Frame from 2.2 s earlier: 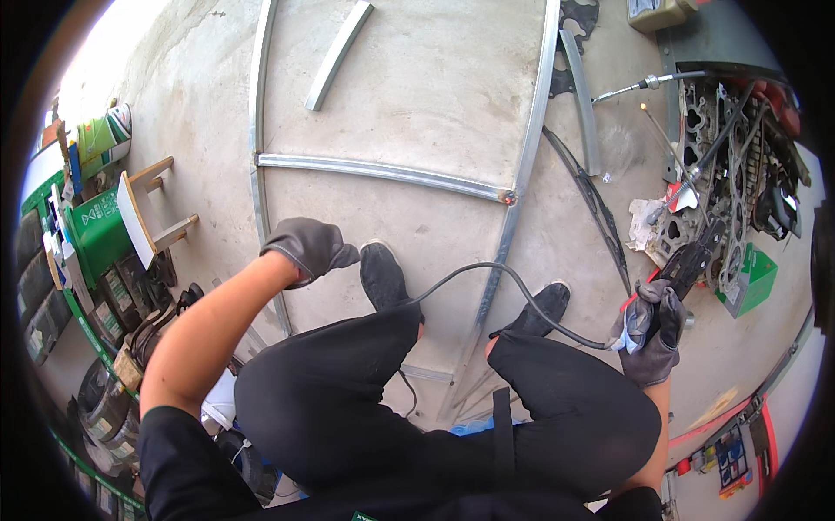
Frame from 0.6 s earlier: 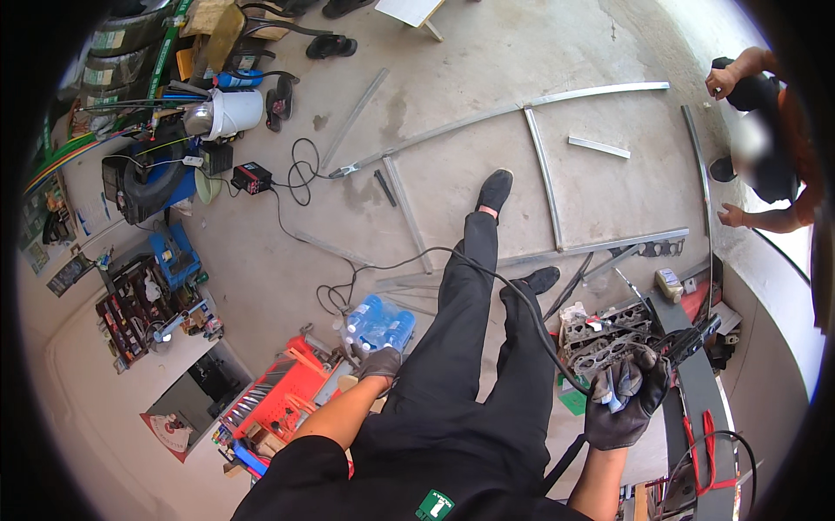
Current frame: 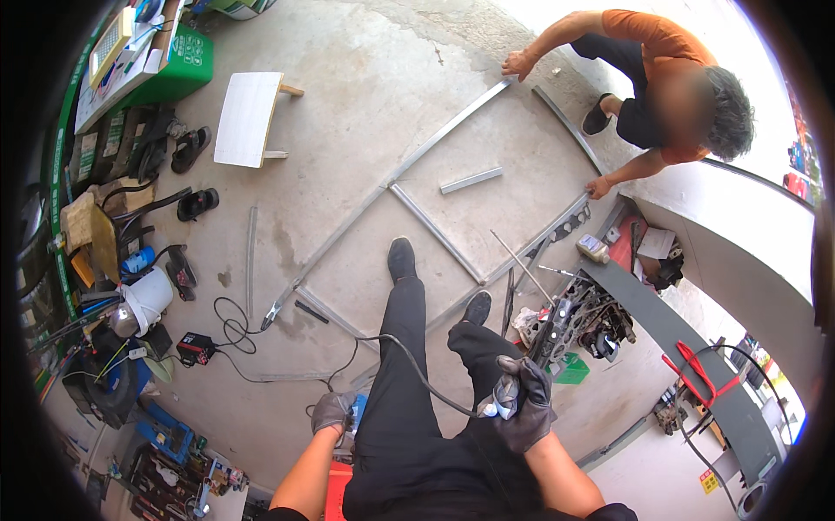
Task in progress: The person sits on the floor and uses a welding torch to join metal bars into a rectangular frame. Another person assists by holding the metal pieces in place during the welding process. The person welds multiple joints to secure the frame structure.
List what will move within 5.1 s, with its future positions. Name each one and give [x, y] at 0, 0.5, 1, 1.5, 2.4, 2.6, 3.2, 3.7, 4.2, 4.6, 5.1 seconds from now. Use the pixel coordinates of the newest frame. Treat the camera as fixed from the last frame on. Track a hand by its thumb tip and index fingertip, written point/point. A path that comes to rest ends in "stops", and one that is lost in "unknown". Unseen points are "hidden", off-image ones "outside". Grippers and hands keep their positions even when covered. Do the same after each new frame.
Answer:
black welding electrode holder with cable: [544, 349] [549, 302] [553, 271] [519, 285] [542, 259] [541, 259] [521, 237] [495, 228] [463, 240] [453, 279] [413, 245]
left hand: [357, 396]/[353, 407] [353, 340]/[352, 353] [396, 319]/[382, 325] [337, 297]/[317, 291] [433, 305]/[414, 294] [433, 279]/[410, 268] [429, 195]/[412, 180] [240, 118]/[229, 114] [330, 77]/[318, 73] [323, 53]/[310, 51] [308, 32]/[304, 24]
right hand: [529, 365]/[503, 363] [535, 303]/[514, 307] [534, 277]/[518, 283] [501, 278]/[482, 282] [526, 258]/[510, 260] [522, 259]/[508, 264] [499, 239]/[498, 249] [472, 223]/[470, 239] [442, 233]/[437, 244] [432, 263]/[425, 278] [389, 227]/[384, 239]

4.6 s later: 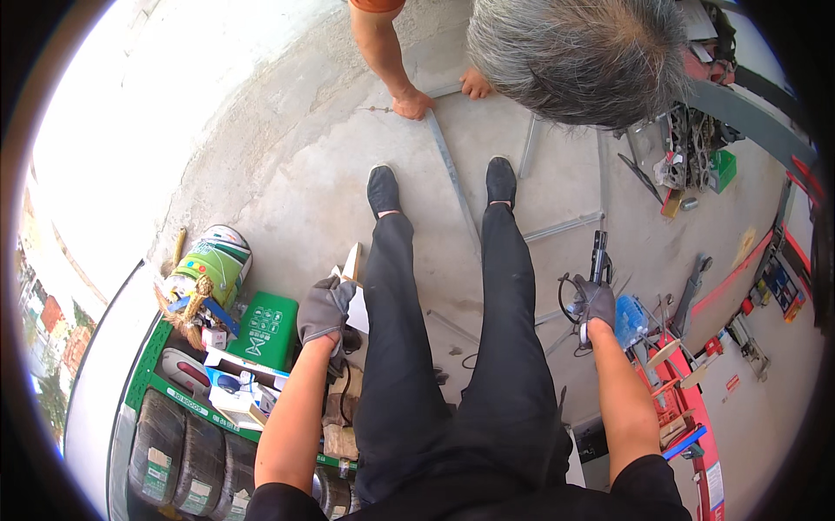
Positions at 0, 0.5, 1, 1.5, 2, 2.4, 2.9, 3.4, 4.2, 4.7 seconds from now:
black welding electrode holder with cable: [599, 266] [555, 278] [535, 271] [533, 271] [556, 274] [574, 238] [618, 199] [620, 161] [628, 134] [627, 136]
medium-length square steel bar: [449, 89] [449, 89] [449, 89] [449, 89] [449, 89] [449, 89] [449, 89] [509, 76] [513, 74] [526, 72]
left hand: [356, 279]/[341, 274] [322, 276]/[305, 265] [350, 248]/[327, 233] [391, 216]/[371, 204] [380, 199]/[377, 200] [413, 185]/[403, 187] [534, 129]/[523, 113] [504, 92]/[495, 78] [510, 81]/[504, 79] [535, 82]/[529, 73]
right hand: [577, 272]/[581, 283] [531, 287]/[535, 295] [513, 279]/[514, 288] [509, 277]/[508, 283] [531, 281]/[529, 285] [553, 246]/[550, 252] [604, 192]/[593, 191] [611, 163]/[602, 152] [624, 127]/[616, 119] [624, 128]/[617, 119]

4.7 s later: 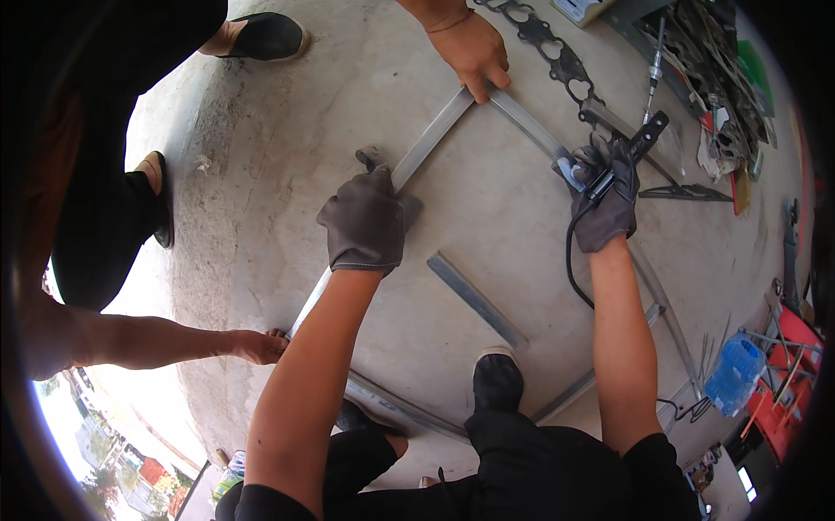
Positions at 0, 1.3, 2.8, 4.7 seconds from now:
black welding electrode holder with cable: [629, 156] [655, 291] [635, 291] [580, 290]
medium-length square steel bar: [373, 204] [364, 231] [374, 219] [380, 213]
left hand: [409, 199]/[389, 193] [407, 275]/[361, 228] [429, 171]/[402, 165] [431, 171]/[415, 172]
right hand: [616, 146]/[594, 139] [638, 308]/[615, 296] [626, 303]/[599, 296] [572, 314]/[548, 313]

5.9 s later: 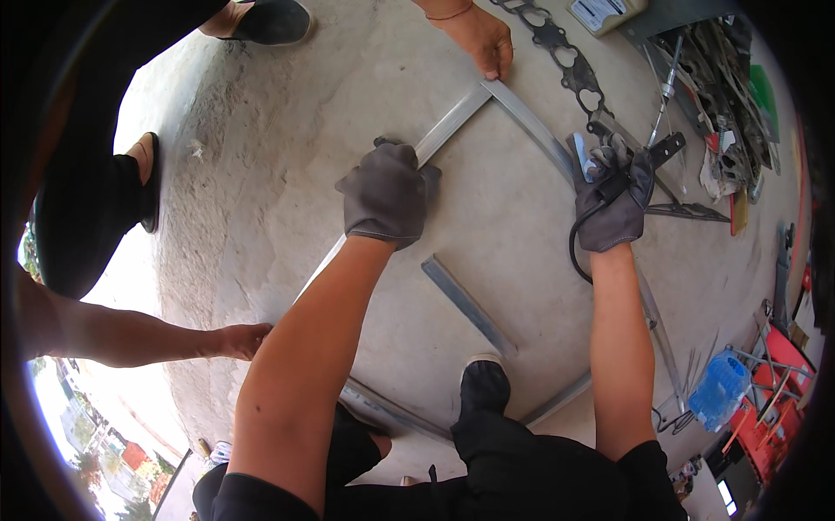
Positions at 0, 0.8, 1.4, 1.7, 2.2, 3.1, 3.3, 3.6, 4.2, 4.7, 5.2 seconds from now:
black welding electrode holder with cable: [639, 167] [626, 259] [582, 212] [573, 206] [575, 197] [574, 195] [572, 192] [576, 195] [579, 201] [579, 199] [572, 194]
right hand: [642, 152]/[615, 138] [580, 277]/[577, 274] [537, 241]/[542, 237] [531, 234]/[537, 232] [532, 227]/[538, 226] [533, 224]/[538, 223] [533, 222]/[536, 222] [534, 224]/[538, 223] [537, 230]/[541, 232] [536, 225]/[541, 231] [530, 222]/[536, 226]

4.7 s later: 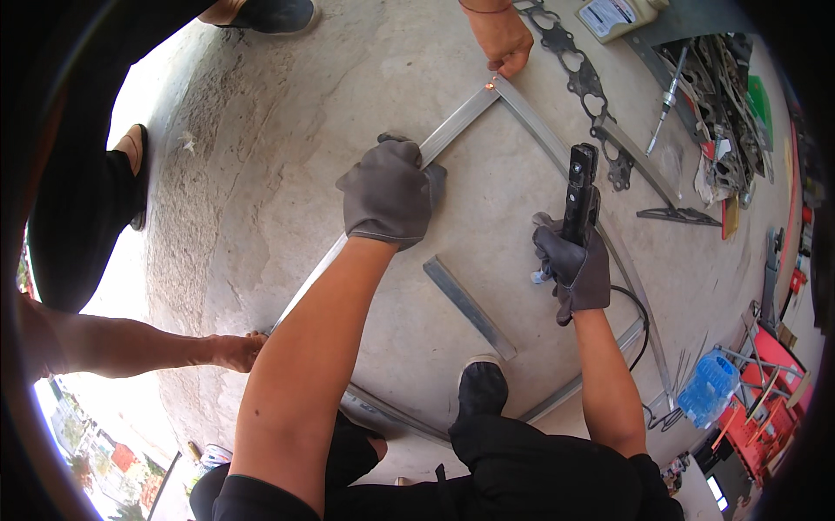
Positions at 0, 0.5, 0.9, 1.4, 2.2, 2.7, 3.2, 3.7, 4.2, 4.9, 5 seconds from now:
black welding electrode holder with cable: [579, 202] [572, 198] [581, 205] [573, 200] [582, 207] [577, 208] [576, 210] [597, 212] [582, 212] [584, 209] [586, 206]
right hand: [537, 227]/[540, 234] [530, 224]/[535, 228] [538, 228]/[540, 235] [531, 223]/[534, 228] [540, 231]/[539, 240] [536, 232]/[536, 240] [535, 235]/[536, 240] [560, 241]/[555, 244] [540, 239]/[543, 246] [551, 234]/[539, 241] [568, 240]/[548, 246]

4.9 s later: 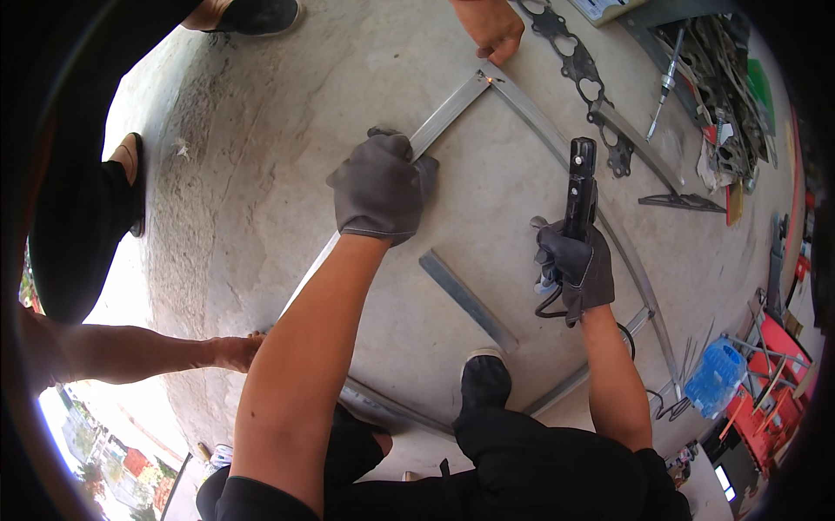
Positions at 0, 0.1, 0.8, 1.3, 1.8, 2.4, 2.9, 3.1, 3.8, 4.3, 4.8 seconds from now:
black welding electrode holder with cable: [581, 195] [582, 192] [586, 185] [592, 193] [588, 189] [558, 200] [587, 199] [604, 207] [576, 194] [588, 200] [574, 194]
right hand: [548, 222]/[536, 230] [565, 228]/[545, 235] [574, 213]/[538, 219] [584, 225]/[547, 228] [576, 219]/[541, 224] [526, 228]/[535, 230] [580, 224]/[559, 242] [578, 238]/[554, 243] [536, 225]/[532, 237] [543, 235]/[539, 242] [531, 227]/[536, 241]

